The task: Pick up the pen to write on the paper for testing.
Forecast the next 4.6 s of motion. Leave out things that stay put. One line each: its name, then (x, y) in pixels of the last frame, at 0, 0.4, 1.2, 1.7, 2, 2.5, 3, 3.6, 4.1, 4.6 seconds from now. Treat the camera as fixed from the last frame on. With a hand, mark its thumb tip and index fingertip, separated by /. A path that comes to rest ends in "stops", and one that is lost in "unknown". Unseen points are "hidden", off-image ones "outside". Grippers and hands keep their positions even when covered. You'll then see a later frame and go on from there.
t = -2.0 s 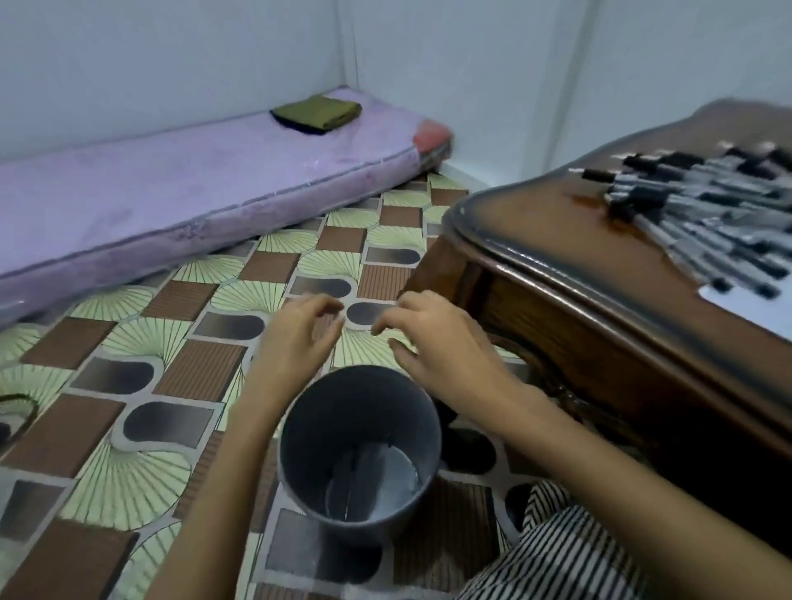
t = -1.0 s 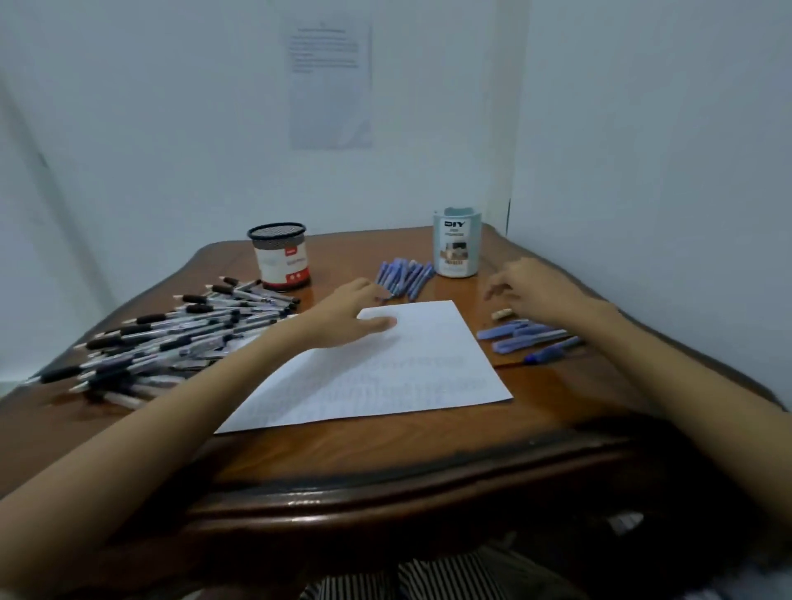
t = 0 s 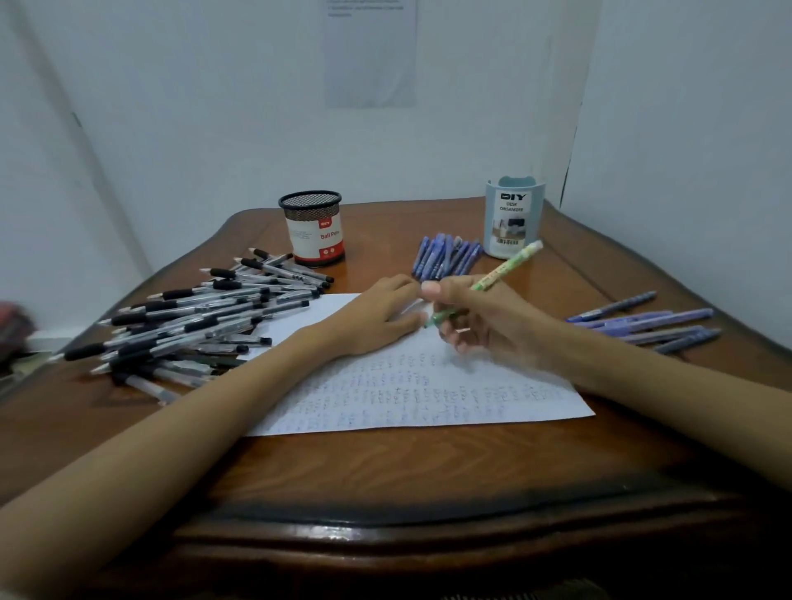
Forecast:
green patterned pen: (485, 282) (452, 306) (452, 300) (457, 294) (463, 291) (480, 270) (304, 311) hidden outside outside
left hand: (430, 311)/(431, 299) (430, 316)/(433, 299) (425, 314)/(432, 298) (426, 311)/(432, 297) (424, 314)/(432, 298) (399, 298)/(405, 287) (258, 283)/(256, 262) outside outside outside
right hand: (423, 292)/(432, 314) (393, 341)/(445, 353) (408, 327)/(441, 347) (414, 328)/(447, 342) (405, 316)/(445, 340) (470, 250)/(459, 274) (294, 294)/(279, 261) outside outside outside

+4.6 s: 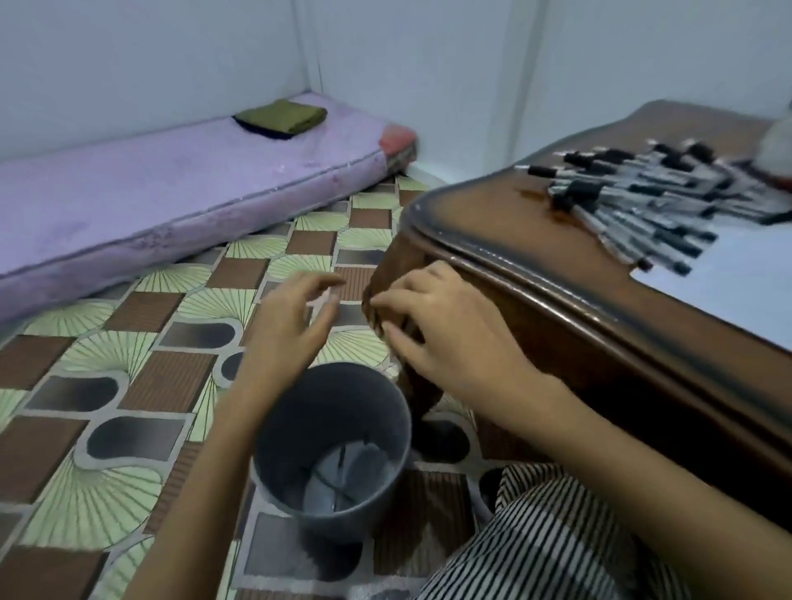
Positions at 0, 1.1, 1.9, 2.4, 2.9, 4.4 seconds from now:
left hand: (340, 292)/(347, 280) outside outside outside outside outside
right hand: (378, 316)/(365, 290) outside outside outside outside outside

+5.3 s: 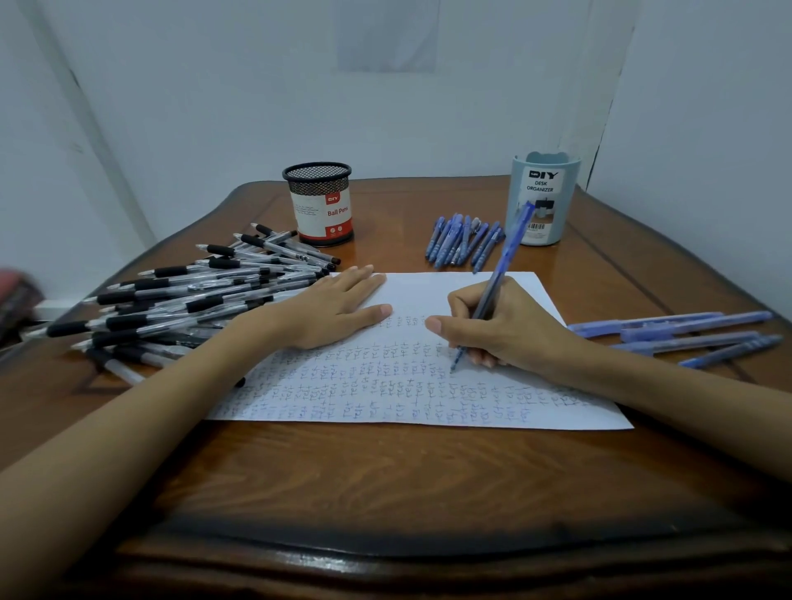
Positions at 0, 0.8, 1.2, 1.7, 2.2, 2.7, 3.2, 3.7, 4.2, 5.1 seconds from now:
dark blue pen: (493, 285) (496, 281) (518, 265) (524, 286) (526, 276) (494, 228) (490, 250) stops
light blue ballpoint pen: (697, 325) (697, 325) (697, 325) (697, 325) (697, 325) (697, 325) (697, 325) (706, 334) (635, 257) (577, 286)
translucent blue pen cap: (646, 334) (646, 334) (646, 334) (646, 334) (646, 334) (646, 334) (646, 334) (645, 339) (572, 231) (496, 295)
right hand: (423, 318)/(471, 336) (431, 310)/(471, 333) (491, 227)/(462, 299) (501, 228)/(462, 267) (491, 229)/(467, 252) (482, 228)/(491, 223) (515, 234)/(506, 228) (632, 326)/(629, 325) (586, 257)/(577, 258) (503, 301)/(496, 270)

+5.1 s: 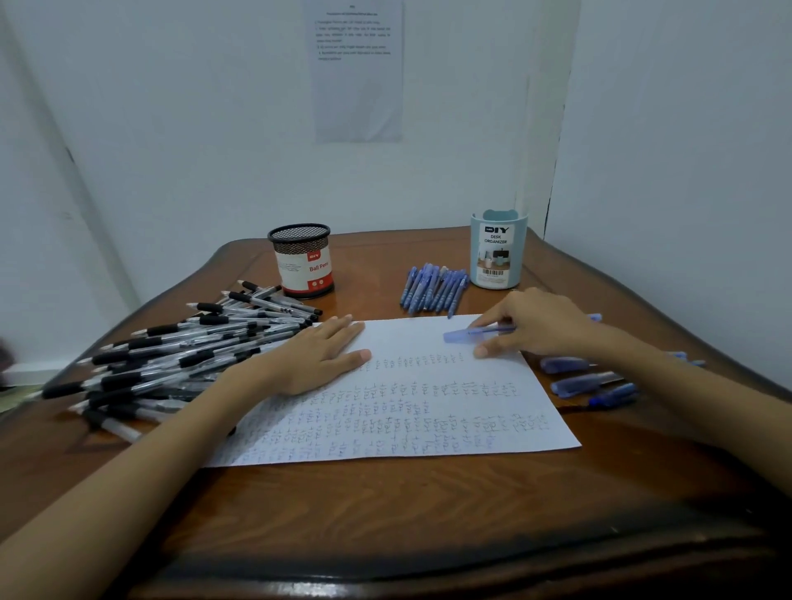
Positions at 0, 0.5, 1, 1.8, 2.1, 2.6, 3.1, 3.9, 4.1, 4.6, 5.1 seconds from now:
light blue ballpoint pen: (525, 327) (547, 270) (471, 337) (458, 334) (457, 334) (459, 330) (462, 328) (527, 277) (542, 251) (554, 242) (533, 277)
translucent blue pen cap: (463, 336) (464, 339) hidden hidden hidden hidden hidden (472, 338) (464, 310) (481, 300) (491, 309)
left hand: (368, 353)/(365, 319) (368, 354)/(365, 319) (369, 354)/(365, 320) (368, 353)/(365, 319) (368, 354)/(365, 320) (369, 354)/(366, 319) (368, 353)/(367, 317) (472, 341)/(472, 330) (456, 317)/(457, 309) (464, 308)/(474, 300) (470, 321)/(485, 308)
right hand: (470, 341)/(463, 314) (523, 259)/(492, 245) (407, 356)/(413, 353) (409, 360)/(447, 375) (406, 357)/(443, 373) (411, 355)/(445, 371) (414, 352)/(443, 368) (497, 269)/(496, 280) (494, 244)/(521, 255) (511, 225)/(531, 243) (475, 274)/(504, 296)

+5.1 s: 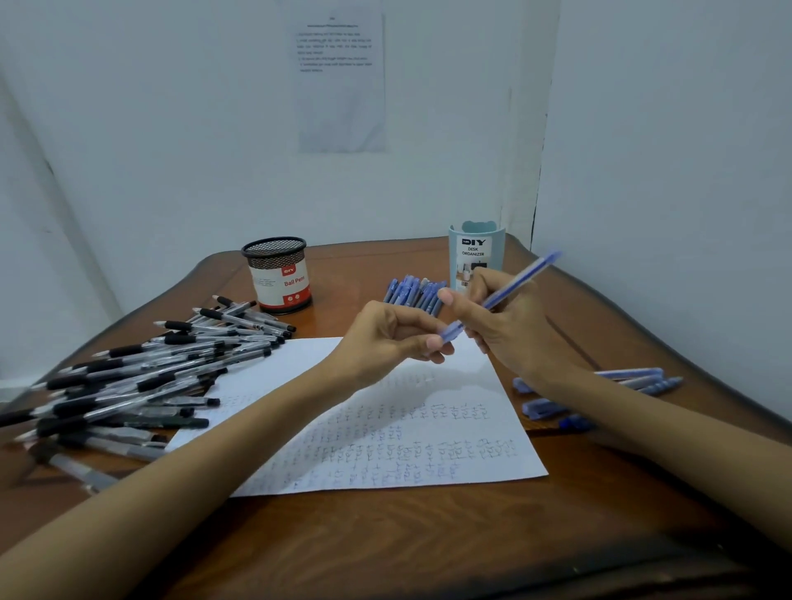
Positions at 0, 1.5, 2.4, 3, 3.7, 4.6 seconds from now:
light blue ballpoint pen: (501, 294) (413, 302) stops
light blue ballpoint pen: (606, 375) (606, 375) (519, 338) (514, 329) (550, 286) (416, 358)
translucent blue pen cap: (523, 385) (523, 385) (464, 338) (458, 327) (458, 355) (458, 355)
left hand: (440, 340)/(454, 326) (367, 360)/(383, 346) (362, 363)/(378, 348) (362, 364)/(377, 348) (362, 364)/(377, 350) (364, 364)/(373, 341)
right hand: (442, 291)/(472, 314) (540, 374)/(530, 373) (457, 327)/(465, 307) (462, 320)/(461, 297) (506, 271)/(486, 274) (363, 376)/(411, 394)

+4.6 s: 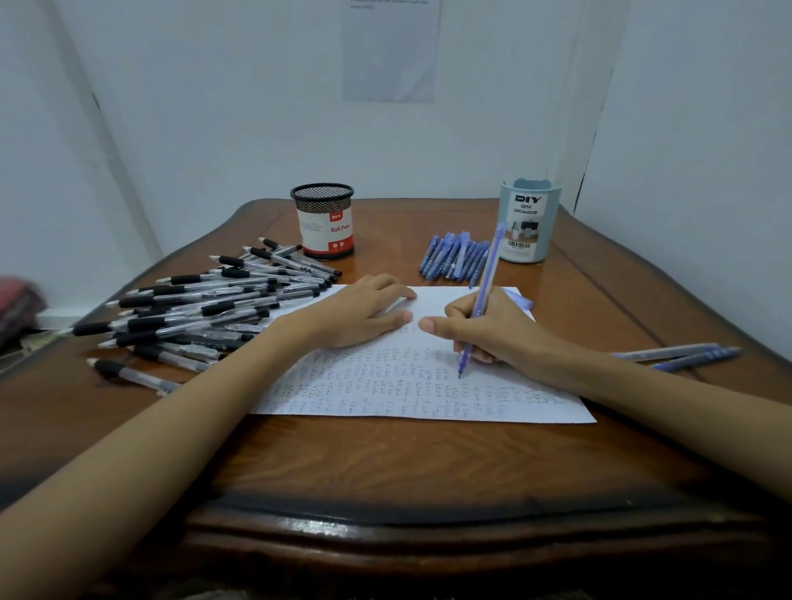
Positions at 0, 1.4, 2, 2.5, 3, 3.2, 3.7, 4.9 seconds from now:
light blue ballpoint pen: (483, 298) (483, 297) (544, 244) (582, 233) (598, 204) (597, 207) (573, 230) (476, 266)
translucent blue pen cap: (520, 302) (520, 302) (523, 299) (526, 297) (530, 271) (536, 269) (536, 271) hidden
left hand: (412, 311)/(419, 291) (412, 313)/(418, 292) (414, 313)/(423, 291) (520, 306)/(532, 293) (514, 278)/(520, 276) (521, 274)/(527, 271) (522, 263)/(535, 275) (415, 303)/(424, 287)
right hand: (418, 318)/(466, 338) (436, 313)/(468, 334) (490, 236)/(497, 281) (556, 226)/(550, 248) (561, 181)/(577, 210) (565, 182)/(579, 212) (542, 206)/(553, 237) (477, 253)/(466, 245)

